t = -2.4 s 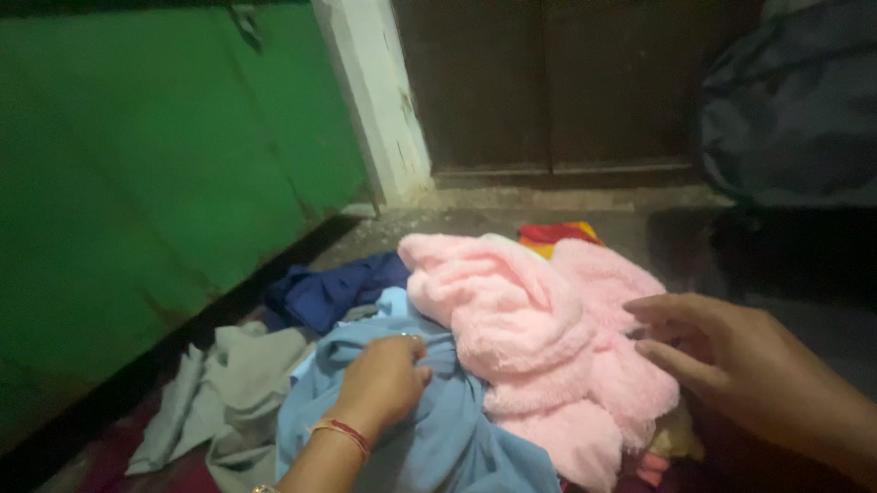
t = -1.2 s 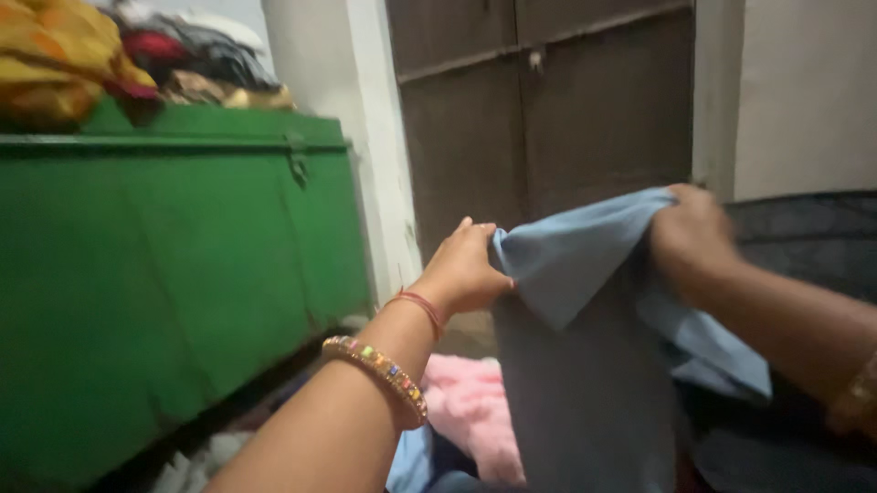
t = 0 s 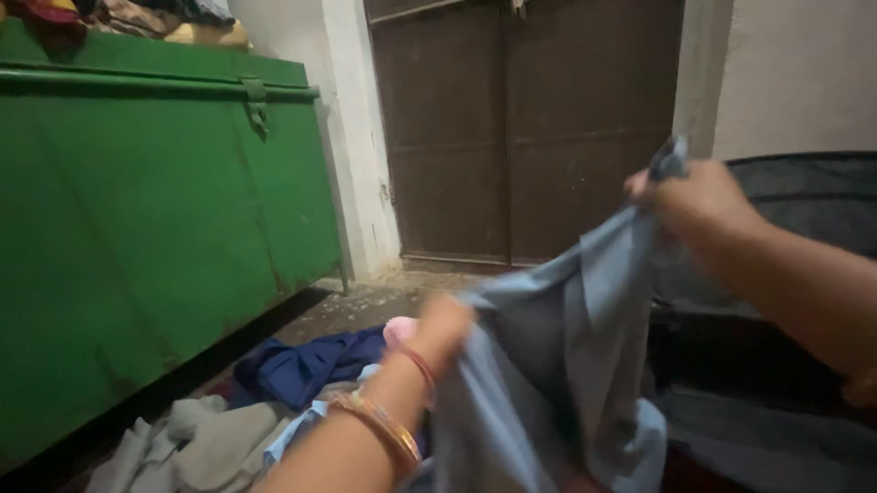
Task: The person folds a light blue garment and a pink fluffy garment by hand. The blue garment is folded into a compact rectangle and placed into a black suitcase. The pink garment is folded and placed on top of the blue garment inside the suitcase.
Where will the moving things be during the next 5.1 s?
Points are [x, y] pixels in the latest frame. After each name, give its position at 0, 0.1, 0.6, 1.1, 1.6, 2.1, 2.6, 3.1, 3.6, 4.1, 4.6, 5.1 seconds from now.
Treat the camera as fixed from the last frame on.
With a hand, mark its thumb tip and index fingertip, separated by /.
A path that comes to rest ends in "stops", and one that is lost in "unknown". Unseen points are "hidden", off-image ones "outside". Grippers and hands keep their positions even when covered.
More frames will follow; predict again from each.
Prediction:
light blue garment: [555, 370] [525, 360] [481, 360] [513, 363] [441, 377] [392, 210] [423, 405] [410, 293] [401, 250] [400, 358] [350, 338] [385, 363]
left hand: [474, 309]/[473, 317] [432, 253]/[425, 263] [485, 176]/[461, 172] [379, 310]/[371, 308] [285, 223]/[314, 233] [189, 35]/[229, 39] [266, 425]/[261, 423] [274, 217]/[276, 205] [227, 300]/[207, 304] [185, 369]/[176, 380] [90, 342]/[83, 353] [98, 407]/[36, 416]
right hand: [644, 185]/[635, 198] [636, 212]/[627, 214] [489, 309]/[511, 275] [567, 250]/[581, 275] [570, 284]/[553, 295] [570, 128]/[548, 120] [614, 417]/[602, 423] [541, 314]/[552, 297] [587, 346]/[588, 337] [593, 393]/[584, 366] [567, 372]/[572, 383] [567, 412]/[575, 409]

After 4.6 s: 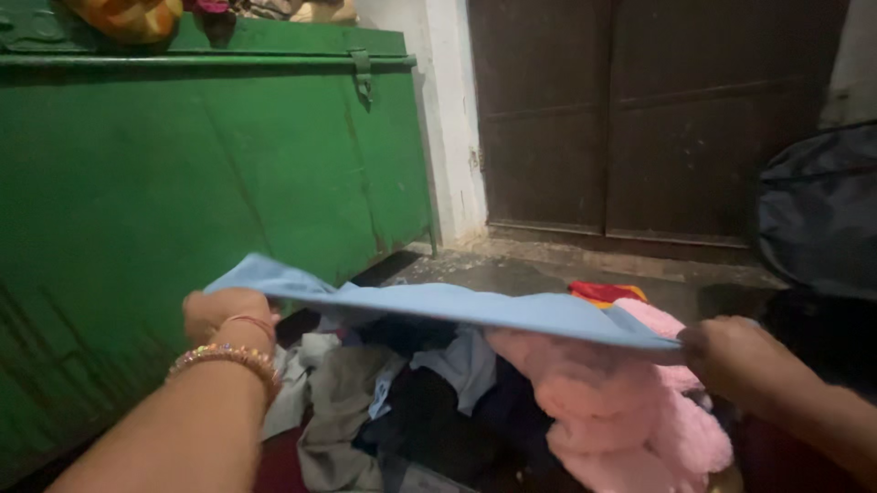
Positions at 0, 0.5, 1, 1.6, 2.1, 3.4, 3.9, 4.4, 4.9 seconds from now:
light blue garment: [459, 308] [492, 334] [488, 339] [507, 346] [507, 342] [506, 344] [509, 347] [493, 344] [443, 340]
left hand: [233, 299]/[227, 308] [242, 355]/[196, 359] [358, 290]/[324, 271] [409, 342]/[409, 327] [679, 332]/[659, 317] [683, 350]/[667, 356] [609, 347]/[614, 346] [475, 289]/[475, 296] [373, 361]/[367, 353]
right hand: [696, 359]/[699, 371] [691, 401]/[699, 398] [664, 373]/[680, 381] [685, 362]/[698, 368] [722, 325]/[710, 313] [730, 351]/[741, 361] [725, 369]/[709, 345] [546, 336]/[530, 330] [464, 358]/[453, 358]

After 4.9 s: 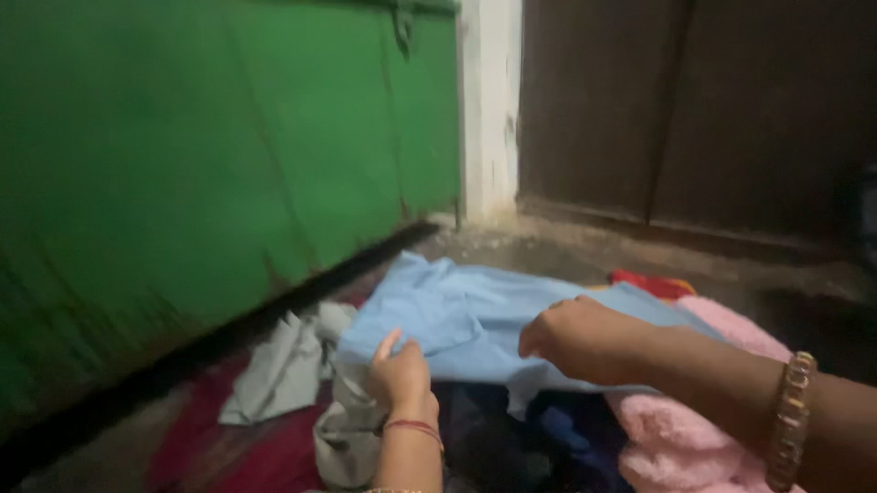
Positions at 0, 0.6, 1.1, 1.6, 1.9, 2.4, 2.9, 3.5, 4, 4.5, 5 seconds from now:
light blue garment: [500, 322] [507, 323] [512, 329] [545, 342] [558, 321] [607, 350] [586, 344] [550, 356] [613, 349] [659, 352] [609, 339]
left hand: [414, 338]/[406, 327] [368, 346]/[345, 340] [428, 339]/[409, 322] [537, 362]/[522, 337] [565, 362]/[562, 340] [539, 258]/[540, 261] [551, 262]/[557, 262] [636, 312]/[621, 304] [638, 292]/[630, 282] [741, 275]/[739, 267] [579, 283]/[588, 277]
right hand: [541, 352]/[523, 349] [477, 393]/[455, 355] [503, 385]/[487, 352] [679, 395]/[656, 353] [682, 370]/[657, 341] [716, 301]/[683, 304] [707, 281]/[670, 267] [693, 328]/[704, 332] [819, 259]/[791, 271] [793, 258]/[774, 259] [778, 284]/[776, 272]

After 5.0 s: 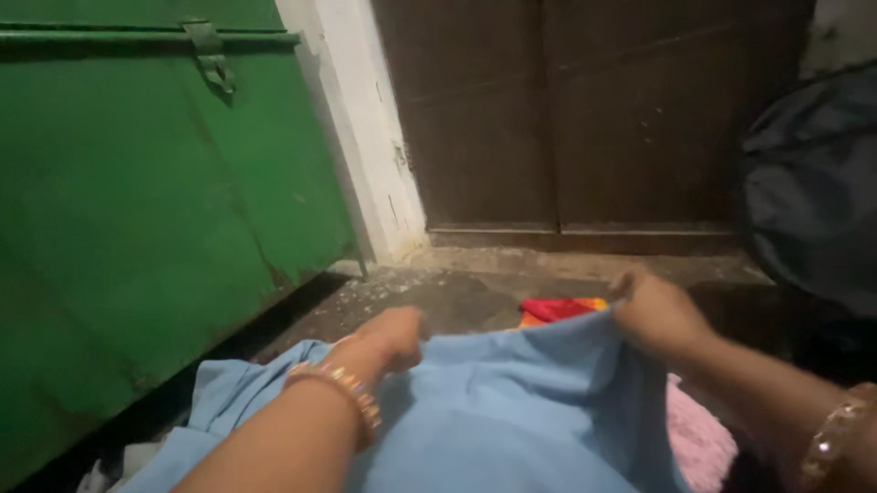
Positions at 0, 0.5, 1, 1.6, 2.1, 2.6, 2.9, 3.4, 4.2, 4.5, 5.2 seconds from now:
light blue garment: [452, 418] [444, 413] [472, 411] [472, 420] [431, 446] [384, 434] [322, 421] [347, 425] [333, 435] [354, 439] [322, 455]
left hand: [407, 351]/[424, 337] [410, 358]/[428, 316] [462, 363]/[500, 324] [406, 330]/[414, 316] [374, 407]/[383, 407] [289, 355]/[309, 350] [225, 358]/[238, 354] [281, 347]/[285, 357] [249, 388]/[216, 343] [281, 392]/[267, 348] [134, 485]/[148, 488]
right hand: [621, 308]/[620, 291] [607, 313]/[617, 311] [582, 315]/[584, 309] [638, 315]/[627, 317] [660, 491]/[637, 480] [458, 355]/[452, 357] [351, 345]/[357, 346] [363, 327]/[388, 338] [316, 431]/[266, 444] [324, 433]/[265, 437] outside/[192, 433]

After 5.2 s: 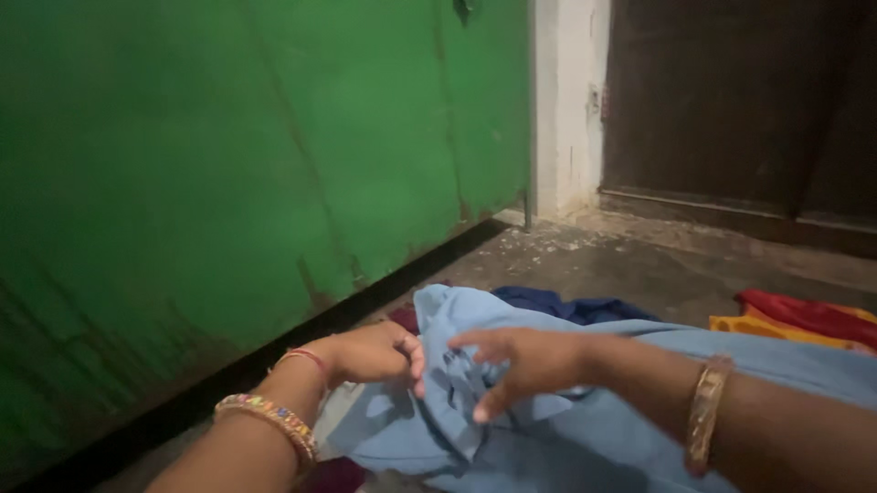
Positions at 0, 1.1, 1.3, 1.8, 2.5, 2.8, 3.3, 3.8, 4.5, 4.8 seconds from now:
light blue garment: [589, 404] [603, 414] [612, 413] [698, 430] [729, 447] [750, 430] [700, 448] [693, 439] [684, 439] [684, 418]
left hand: [404, 374]/[415, 380] [429, 421]/[429, 406] [460, 415]/[475, 368] [657, 435]/[655, 420] outside outside outside outside outside outside
right hand: [485, 420]/[453, 344] [567, 389]/[537, 383] [592, 391]/[559, 375] [782, 423]/[747, 400] outside outside outside outside outside outside

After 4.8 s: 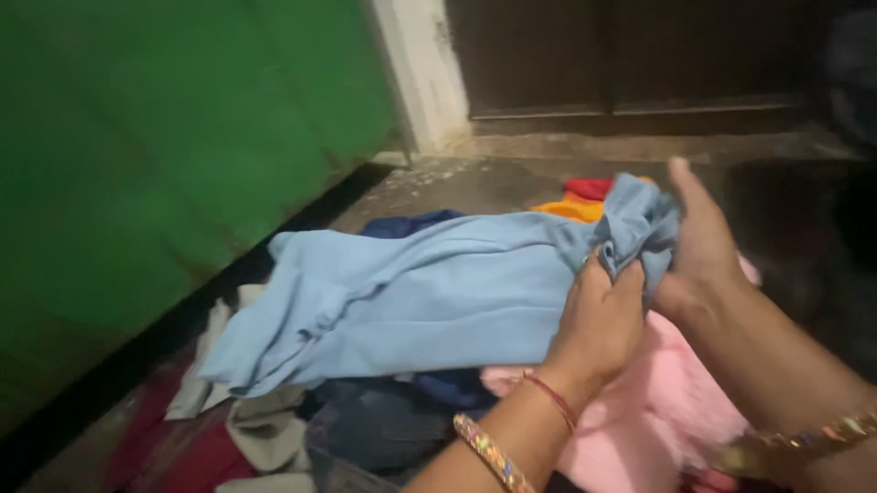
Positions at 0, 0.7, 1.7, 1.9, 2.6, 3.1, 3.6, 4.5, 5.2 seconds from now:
light blue garment: [445, 294] [419, 299] [438, 295] [470, 290] [423, 308] [401, 317] [401, 309] [410, 312] [445, 272]
left hand: [629, 261]/[623, 243] [460, 310]/[450, 270] [556, 264]/[539, 229] [599, 231]/[569, 200] [399, 215]/[437, 221] [391, 277]/[380, 239] [360, 297]/[358, 274] [400, 298]/[407, 299] [441, 251]/[470, 259]
right hand: [681, 163]/[631, 186] [472, 275]/[472, 258] [565, 271]/[562, 264] [614, 234]/[613, 222] [420, 295]/[423, 228] [486, 270]/[500, 233] [489, 284]/[489, 258] [486, 304]/[497, 258] [495, 185]/[484, 169]

